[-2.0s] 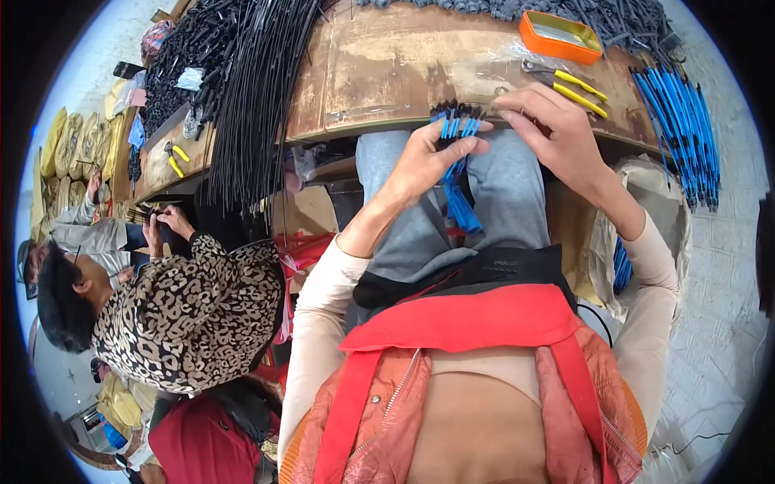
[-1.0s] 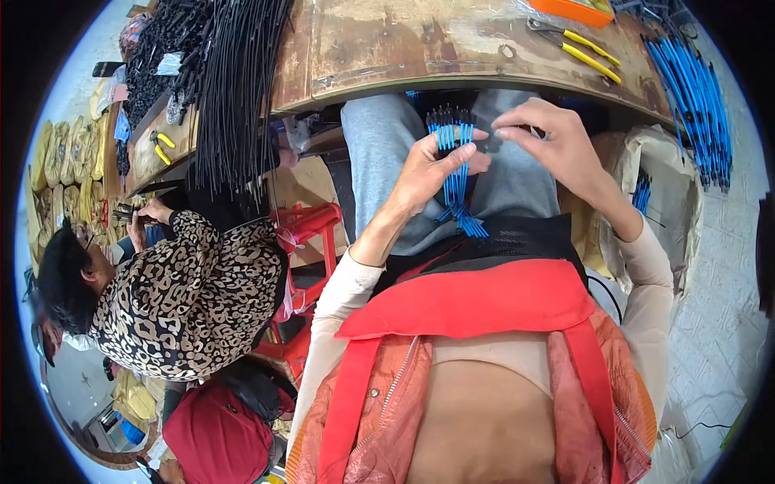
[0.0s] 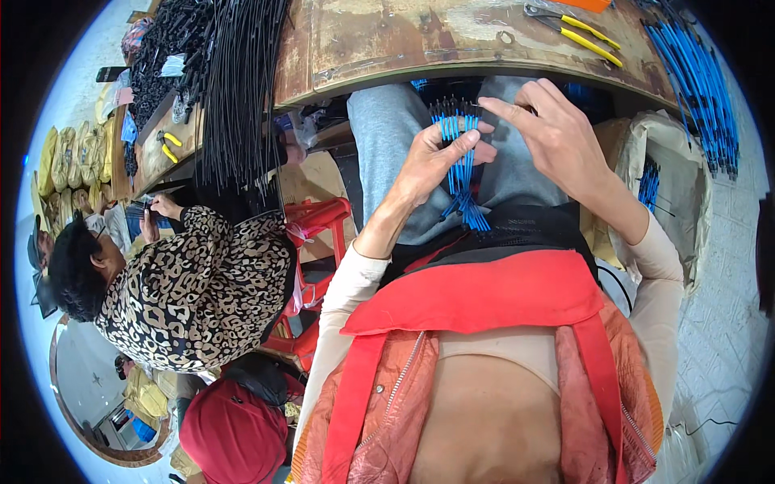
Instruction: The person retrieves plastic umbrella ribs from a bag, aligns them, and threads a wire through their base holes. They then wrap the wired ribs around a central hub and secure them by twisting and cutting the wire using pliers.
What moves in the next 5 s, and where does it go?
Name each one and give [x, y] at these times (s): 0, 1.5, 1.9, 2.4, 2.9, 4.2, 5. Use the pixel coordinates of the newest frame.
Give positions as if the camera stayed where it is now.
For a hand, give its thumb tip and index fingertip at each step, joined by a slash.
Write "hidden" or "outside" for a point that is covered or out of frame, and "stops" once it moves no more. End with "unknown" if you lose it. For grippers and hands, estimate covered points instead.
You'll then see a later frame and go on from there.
bundle of blue and black umbrella ribs: [460, 162] [470, 163] [471, 167] [474, 164] [471, 160] [470, 103] [461, 100]
thin metal wire: [480, 110] [475, 104] [474, 108] [473, 104] [468, 98] hidden [422, 53]
left hand: [475, 133]/[486, 131] [487, 137]/[498, 131] [496, 151]/[503, 136] [499, 150]/[506, 130] [496, 144]/[503, 129] [490, 74]/[500, 64] [484, 71]/[491, 61]
right hand: [525, 124]/[491, 100] [507, 125]/[482, 98] [508, 115]/[483, 103] [515, 124]/[493, 100] [509, 123]/[482, 94] [550, 10]/outside [530, 42]/[491, 7]

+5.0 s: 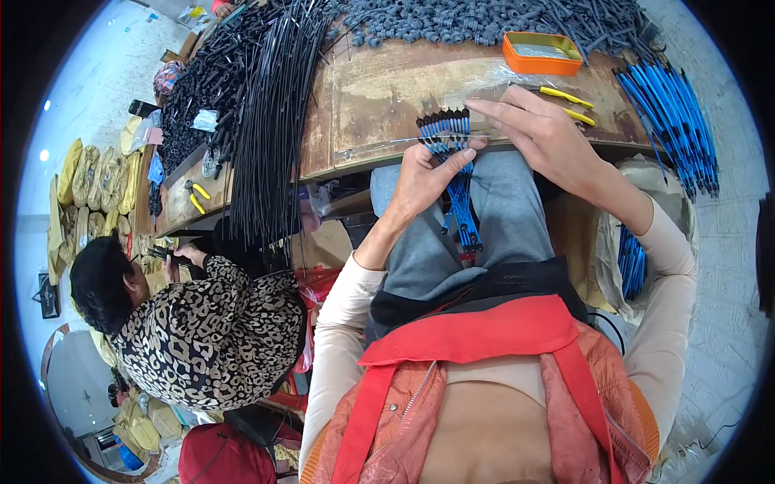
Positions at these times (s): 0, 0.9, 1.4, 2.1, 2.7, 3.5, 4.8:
bundle of blue and black umbrella ribs: [455, 179] [460, 174] [462, 176] [468, 177] [470, 178] [472, 180] [445, 173]
thin metal wire: [424, 139] [437, 131] [437, 129] [445, 131] [449, 129] [454, 129] hidden
thin metal wire: [475, 114] [483, 113] [483, 109] [479, 115] [482, 114] [465, 114] [440, 109]
left hand: [473, 153]/[478, 142] [475, 150]/[484, 142] [478, 150]/[487, 139] [484, 154]/[493, 145] [489, 154]/[499, 145] [492, 155]/[500, 145] [462, 153]/[467, 140]
right hand: [506, 126]/[475, 101] [506, 117]/[494, 103] [512, 120]/[495, 101] [504, 133]/[488, 103] [537, 118]/[527, 106] [513, 105]/[495, 81] [487, 156]/[481, 135]

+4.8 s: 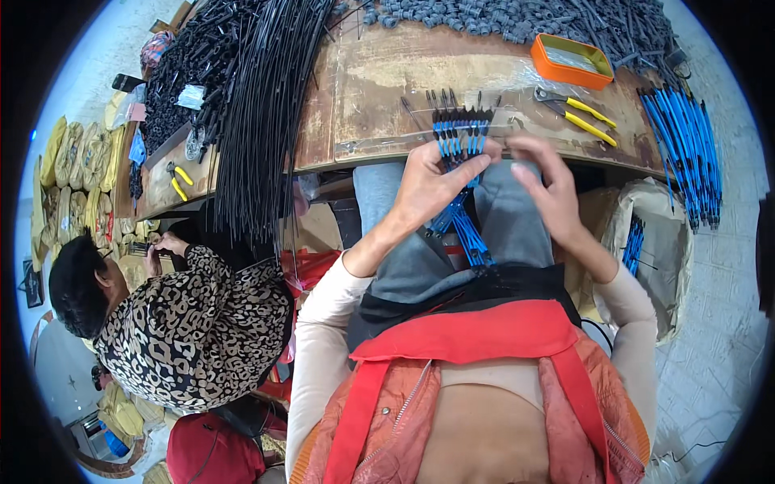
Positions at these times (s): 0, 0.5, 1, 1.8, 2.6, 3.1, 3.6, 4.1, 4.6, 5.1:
bundle of blue and black umbrella ribs: [460, 181] [448, 166] [453, 181] stops
thin metal wire: hidden hidden hidden [470, 162] [449, 183] [455, 182] [474, 186] stops
thin metal wire: [463, 110] hidden hidden [463, 137] [439, 162] [446, 161] [461, 164] stops
left hand: [481, 162]/[488, 148] [418, 162]/[413, 135] [455, 171]/[460, 130] [460, 169]/[463, 124] [463, 175]/[466, 127] stops
right hand: [506, 167]/[502, 143] [427, 129]/[421, 127] [435, 162]/[424, 154] [450, 173]/[435, 159] [558, 58]/[555, 49] [561, 50]/[556, 45] [492, 106]/[472, 91] [489, 107]/[473, 91] [483, 105]/[467, 90] [484, 101]/[466, 88]

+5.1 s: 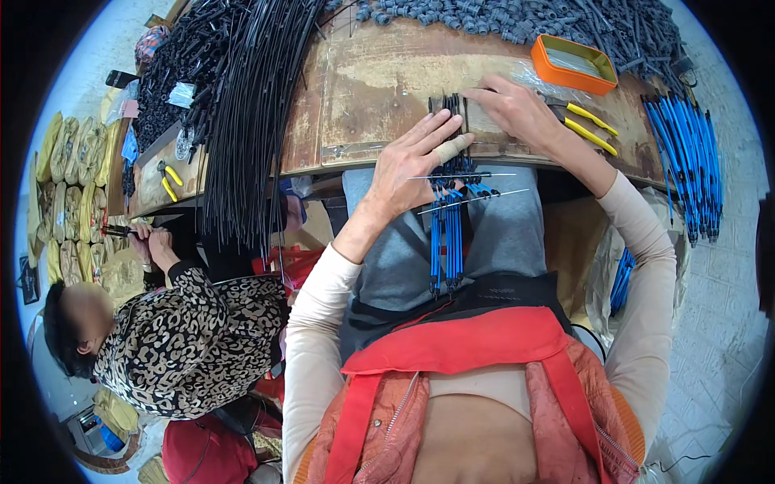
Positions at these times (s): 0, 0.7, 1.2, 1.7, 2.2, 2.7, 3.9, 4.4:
bundle of blue and black umbrella ribs: [448, 198] [449, 198] [450, 198] [454, 198] [452, 197] [453, 195] [467, 204] [480, 199]
thin metal wire: [472, 200] [476, 199] [485, 185] [491, 178] [493, 176] [492, 175] hidden hidden
thin metal wire: [462, 176] [464, 175] [472, 166] [481, 163] [485, 160] [482, 157] hidden hidden
right hand: [488, 106]/[469, 91] [481, 101]/[467, 89] [482, 102]/[463, 90] [472, 104]/[453, 89] [496, 102]/[495, 93] [491, 102]/[484, 92] [457, 169]/[453, 139] [465, 184]/[458, 164]

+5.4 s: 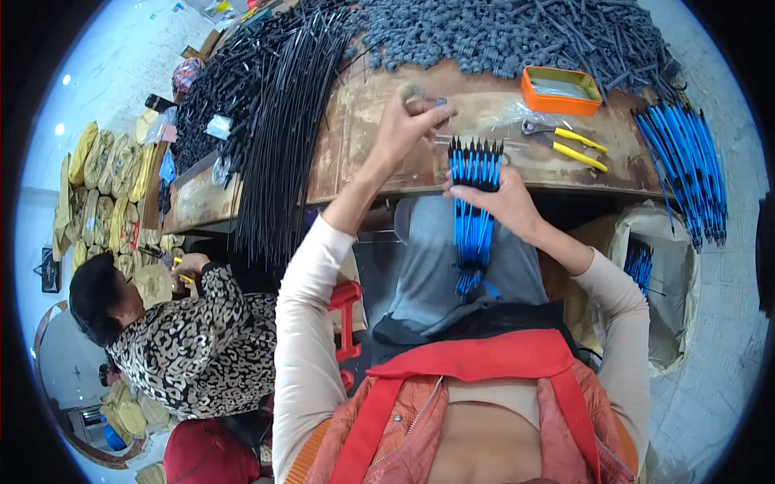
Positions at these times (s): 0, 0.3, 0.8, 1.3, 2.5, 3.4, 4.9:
bundle of blue and black umbrella ribs: [475, 208] [469, 204] [460, 208] [462, 202] [459, 204] [458, 208] [462, 212]
thin metal wire: [475, 148] [469, 142] [461, 145] [464, 137] [459, 136] [452, 139] hidden
gray plastic umbrella hub: [440, 104] [424, 131] [414, 132] [426, 129] [425, 129] [426, 131] [435, 133]
left hand: [444, 107]/[439, 96] [431, 136]/[431, 118] [407, 137]/[408, 114] [415, 136]/[422, 117] [429, 147]/[419, 122] [427, 146]/[420, 121] [427, 145]/[438, 124]
right hand: [458, 191]/[452, 180] [448, 192]/[446, 173] [443, 190]/[443, 179] [447, 184]/[442, 172] [443, 189]/[436, 174] [466, 187]/[462, 174] [466, 175]/[457, 171]

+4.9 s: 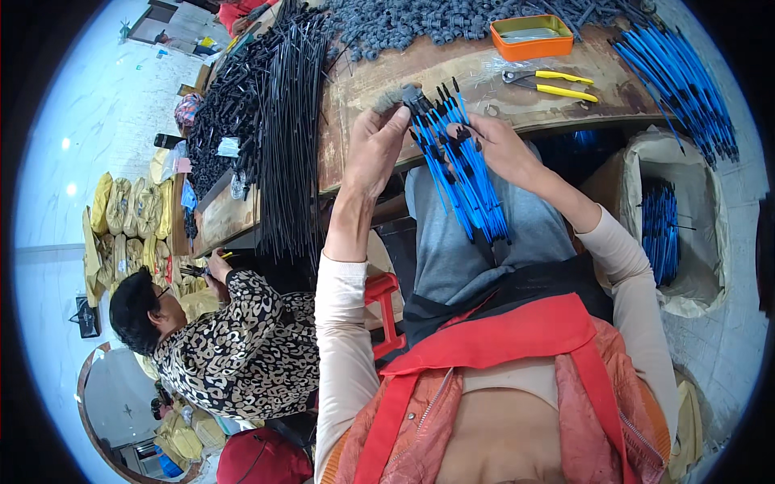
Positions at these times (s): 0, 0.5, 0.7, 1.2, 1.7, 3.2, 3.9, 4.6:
bundle of blue and black umbrella ribs: [459, 165] [465, 167] [464, 165] [467, 172] [472, 194] [455, 228] stops
thin metal wire: hidden hidden hidden hidden [448, 123] [435, 158] [427, 157] [426, 159]
gray plastic umbrella hub: [413, 97] [414, 104] [412, 101] [419, 103] [428, 126] [410, 165] [404, 170] [406, 171]
left hand: [408, 108]/[415, 89] [406, 117]/[417, 94] [405, 115]/[416, 91] [410, 117]/[420, 93] [415, 140]/[418, 115] [418, 187]/[415, 169] [414, 194]/[412, 174] [418, 193]/[412, 177]
right hand: [455, 130]/[449, 130] [454, 135]/[454, 145] [455, 135]/[453, 141] [456, 139]/[451, 144] [466, 168]/[458, 165] [446, 197]/[449, 194] [441, 199]/[449, 200] [442, 200]/[448, 203]

